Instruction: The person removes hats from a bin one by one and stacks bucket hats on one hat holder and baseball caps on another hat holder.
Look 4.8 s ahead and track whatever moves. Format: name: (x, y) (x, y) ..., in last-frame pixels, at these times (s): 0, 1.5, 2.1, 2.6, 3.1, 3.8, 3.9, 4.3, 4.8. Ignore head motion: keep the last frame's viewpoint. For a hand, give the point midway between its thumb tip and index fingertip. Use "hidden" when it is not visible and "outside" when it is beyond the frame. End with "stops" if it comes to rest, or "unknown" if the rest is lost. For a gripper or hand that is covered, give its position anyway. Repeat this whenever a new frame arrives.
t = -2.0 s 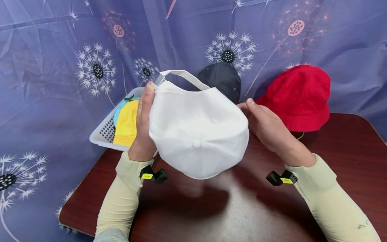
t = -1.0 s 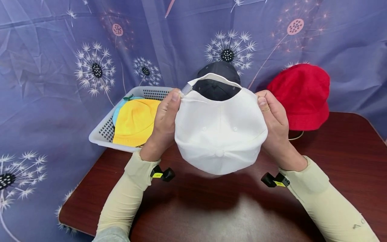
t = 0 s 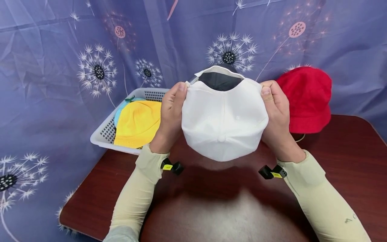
white baseball cap: (224, 120) (219, 88) (213, 86) (218, 83) (218, 93) (220, 100) stops
left hand: (190, 91) (198, 58) (193, 53) (199, 53) (199, 68) (200, 80) (201, 81) stops
right hand: (261, 90) (248, 57) (242, 56) (249, 56) (245, 70) (244, 81) stops

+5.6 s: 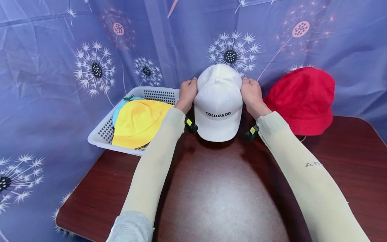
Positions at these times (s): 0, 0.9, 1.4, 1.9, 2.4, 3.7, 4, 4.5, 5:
left hand: (199, 82) (193, 74) (196, 74) (195, 81) (189, 89) (139, 83) (128, 82) (120, 86) (127, 96)
right hand: (246, 80) (244, 73) (244, 78) (239, 84) (229, 92) (195, 105) (190, 107) (176, 115) (162, 130)

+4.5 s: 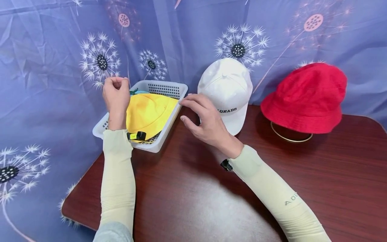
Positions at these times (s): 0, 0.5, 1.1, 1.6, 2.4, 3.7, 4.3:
yellow bucket hat with green sprout: (148, 114) (148, 114) (148, 114) (148, 113) (150, 109) (152, 92) (150, 90)
left hand: (125, 79) (132, 90) (134, 96) (139, 99) (141, 92) (121, 73) (124, 69)
right hand: (183, 110) (167, 125) (154, 138) (153, 145) (154, 145) (154, 145) (158, 137)

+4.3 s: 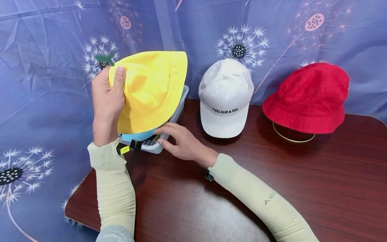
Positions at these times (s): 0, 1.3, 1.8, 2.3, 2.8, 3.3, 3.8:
yellow bucket hat with green sprout: (149, 90) (164, 84) (177, 83) (189, 79) (203, 82) (208, 84) (216, 79)
left hand: (126, 71) (127, 65) (138, 65) (153, 67) (169, 74) (174, 80) (179, 80)
right hand: (159, 138) (195, 99) (197, 114) (206, 103) (212, 98) (216, 89) (219, 92)

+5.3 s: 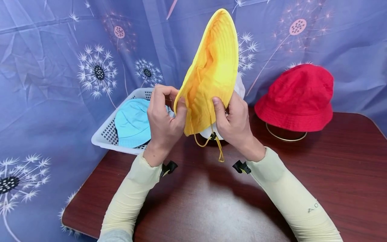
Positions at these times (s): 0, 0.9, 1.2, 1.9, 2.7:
yellow bucket hat with green sprout: (209, 77) (207, 71) (209, 73) (207, 74) (202, 72)
left hand: (182, 96) (163, 88) (159, 86) (150, 81) (142, 83)
right hand: (216, 97) (236, 86) (245, 84) (260, 77) (254, 79)

